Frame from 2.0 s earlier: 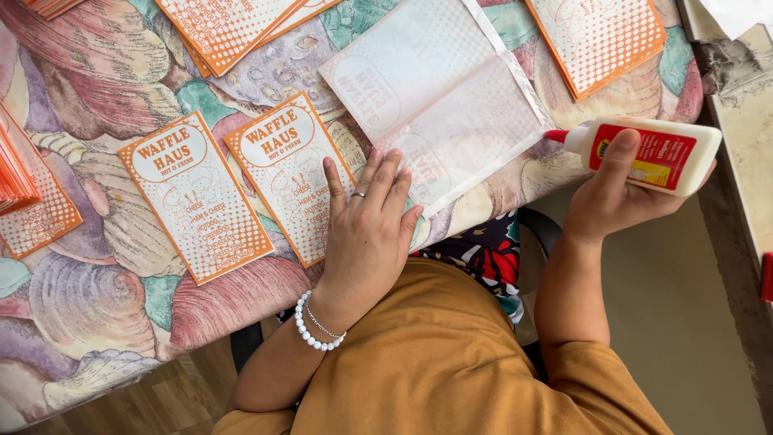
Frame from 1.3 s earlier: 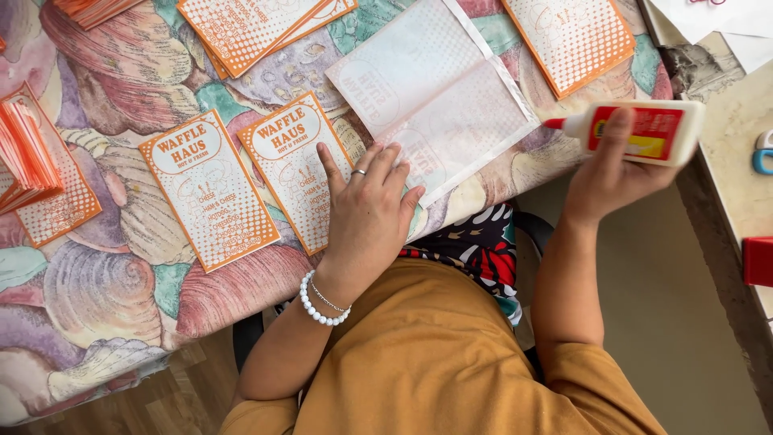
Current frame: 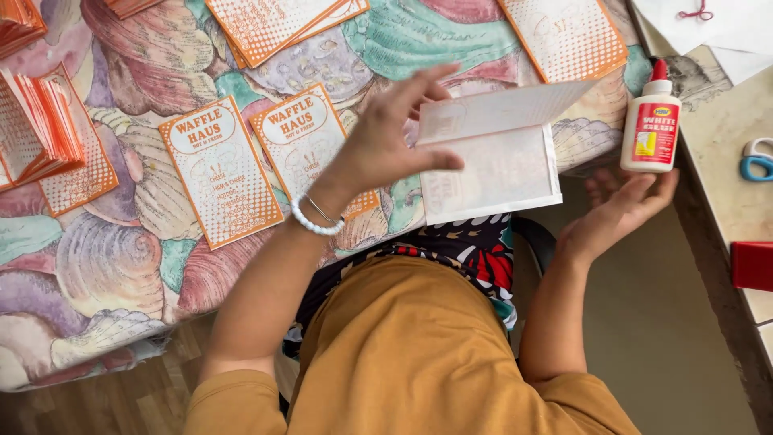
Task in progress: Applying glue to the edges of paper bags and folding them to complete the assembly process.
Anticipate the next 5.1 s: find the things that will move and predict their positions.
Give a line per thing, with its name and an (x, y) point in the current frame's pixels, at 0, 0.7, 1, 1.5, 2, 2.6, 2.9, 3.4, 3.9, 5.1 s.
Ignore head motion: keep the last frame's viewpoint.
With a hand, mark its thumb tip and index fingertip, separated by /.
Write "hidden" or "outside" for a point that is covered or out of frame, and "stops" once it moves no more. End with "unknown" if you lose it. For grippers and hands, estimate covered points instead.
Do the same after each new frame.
orange and white Waffle Haus paper bag: (493, 151) (515, 187) (475, 226) (438, 229) (429, 236) (410, 237) (425, 242) (429, 252) (434, 238) (445, 212)
left hand: (467, 165)/(457, 68) (508, 199)/(485, 128) (474, 201)/(463, 165) (402, 194)/(396, 181) (387, 202)/(382, 201) (407, 201)/(403, 200) (413, 222)/(407, 223) (352, 230)/(346, 215) (364, 209)/(362, 206) (350, 191)/(352, 185)
right hand: (652, 181)/(670, 166) (542, 191)/(601, 145) (510, 226)/(603, 123) (503, 200)/(615, 129) (507, 203)/(605, 137) (418, 204)/(418, 201) (462, 212)/(467, 215) (476, 242)/(527, 166) (529, 229)/(607, 107) (544, 174)/(607, 123)

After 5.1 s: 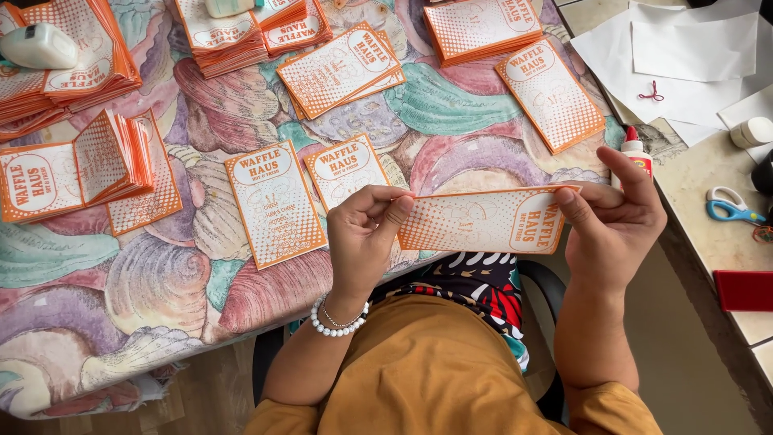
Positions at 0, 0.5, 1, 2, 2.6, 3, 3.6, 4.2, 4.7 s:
orange and white Waffle Haus paper bag: (483, 221) (488, 223) (492, 198) (484, 195) (493, 182) (521, 198) (557, 85) stops
orange and white Waffle Haus paper bag: (350, 181) (350, 181) (350, 181) (350, 181) (350, 181) (350, 181) (356, 186) (401, 183) (410, 175)
left hand: (410, 200)/(408, 197) (417, 197)/(415, 196) (425, 187)/(421, 161) (479, 214)/(454, 191) (470, 205)/(458, 177) (457, 236)/(461, 211) (397, 229)/(404, 218) (397, 217)/(409, 196) (403, 245)/(380, 232)
right hand: (560, 193)/(604, 154) (568, 183)/(627, 141) (549, 154)/(571, 124) (504, 187)/(494, 144) (583, 206)/(607, 174) (540, 213)/(573, 176) (589, 80)/(586, 38) (427, 237)/(425, 198) (461, 218)/(454, 198)

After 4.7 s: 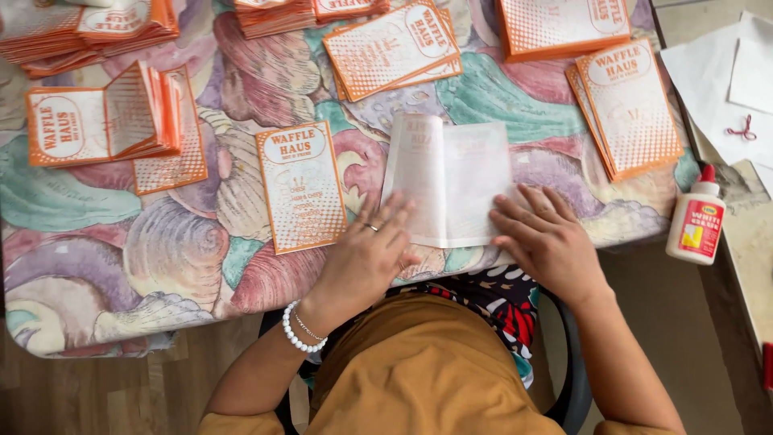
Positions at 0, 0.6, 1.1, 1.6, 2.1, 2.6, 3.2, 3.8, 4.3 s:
white glue bottle with red tip: (697, 224) (697, 224) (719, 229) (652, 220) (587, 210) (499, 235) (504, 237) (500, 245) (509, 244)
orange and white Waffle Haus paper bag: (447, 184) (471, 173) (471, 172) (473, 165) (461, 168) (458, 164) stops
left hand: (427, 258)/(404, 237) (438, 264)/(440, 224) (431, 260)/(434, 223) (431, 259)/(436, 226) (414, 255)/(423, 231) (411, 259)/(419, 232) stops
right hand: (493, 238)/(490, 214) (630, 245)/(668, 205) (709, 244)/(742, 232) (710, 212)/(747, 211) (552, 216)/(584, 211) (466, 228)/(480, 236) (467, 224)/(479, 239) (470, 238)/(510, 250) (478, 228)/(509, 244)

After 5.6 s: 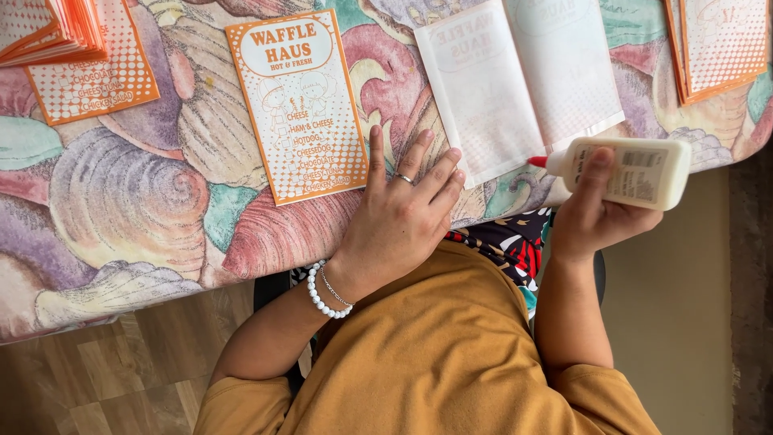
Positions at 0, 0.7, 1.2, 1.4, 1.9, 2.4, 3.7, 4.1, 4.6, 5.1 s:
white glue bottle with red tip: (621, 170) (737, 192) (757, 206) (755, 215) (756, 219) (747, 212) (582, 202) (601, 193) (574, 207) (599, 198)
orange and white Waffle Haus paper bag: (519, 80) (544, 85) (559, 74) (530, 78) (548, 83) (518, 85) (513, 79) stops
left hand: (455, 212)/(461, 176) (467, 144)/(505, 120) (491, 30)/(519, 44) (509, 60)/(521, 70) (516, 113)/(540, 100) (486, 145)/(520, 128) (501, 182)/(531, 114) stops
right hand: (611, 150)/(629, 156) (760, 181)/(738, 175) (771, 196)/(739, 193) (770, 205)/(742, 203) (767, 209)/(746, 197) (752, 199)/(745, 198) (551, 188)/(580, 184) (570, 177)/(599, 176) (548, 193)/(589, 188) (575, 185)/(640, 197)

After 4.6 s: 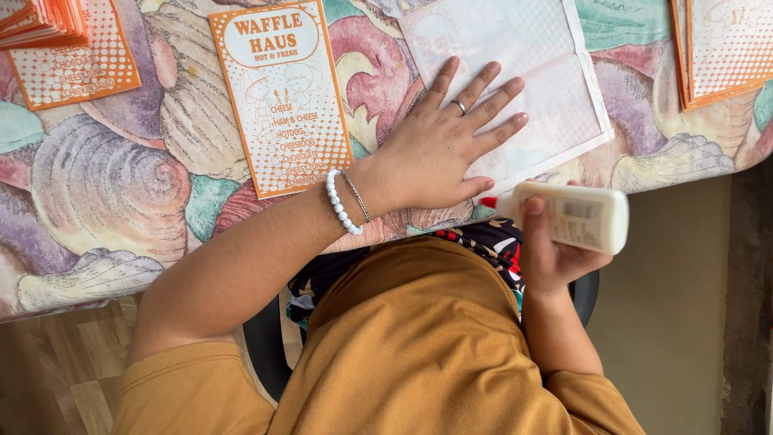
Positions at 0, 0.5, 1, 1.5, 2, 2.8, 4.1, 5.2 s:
white glue bottle with red tip: (565, 215) (592, 207) (608, 204) (644, 191) (694, 171) outside outside outside
orange and white Waffle Haus paper bag: (507, 85) (507, 84) (507, 86) (503, 89) (502, 92) (529, 94) (613, 166) (603, 219)
left hand: (491, 185)/(527, 116) (491, 186)/(526, 117) (487, 187)/(525, 118) (487, 185)/(524, 119) (487, 187)/(523, 119) (508, 169)/(530, 119) (566, 196)/(577, 196) (600, 197)/(592, 175)
right hand: (540, 200)/(581, 196) (569, 192)/(634, 208) (587, 187)/(652, 209) (626, 171)/(688, 181) (673, 152)/(733, 165) outside (688, 235)/(674, 223) (602, 223)/outside

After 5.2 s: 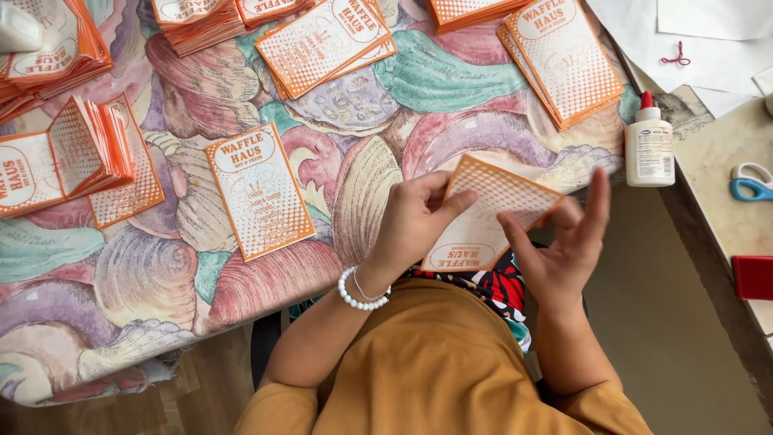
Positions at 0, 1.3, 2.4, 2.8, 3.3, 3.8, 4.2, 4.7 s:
orange and white Waffle Haus paper bag: (489, 215) (446, 236) (430, 241) (451, 233) (442, 226) (431, 224) (438, 222) (444, 210)
left hand: (476, 198)/(471, 185) (426, 218)/(427, 209) (393, 222)/(392, 216) (353, 207)/(365, 207) (384, 213)/(372, 232) (361, 201)/(360, 194) (371, 203)/(368, 193) (371, 193)/(367, 174)
right hand: (499, 220)/(618, 174) (470, 230)/(493, 192) (476, 202)/(520, 146) (497, 192)/(547, 129) (500, 215)/(542, 131) (494, 196)/(550, 135) (500, 192)/(557, 136) (486, 170)/(514, 123)

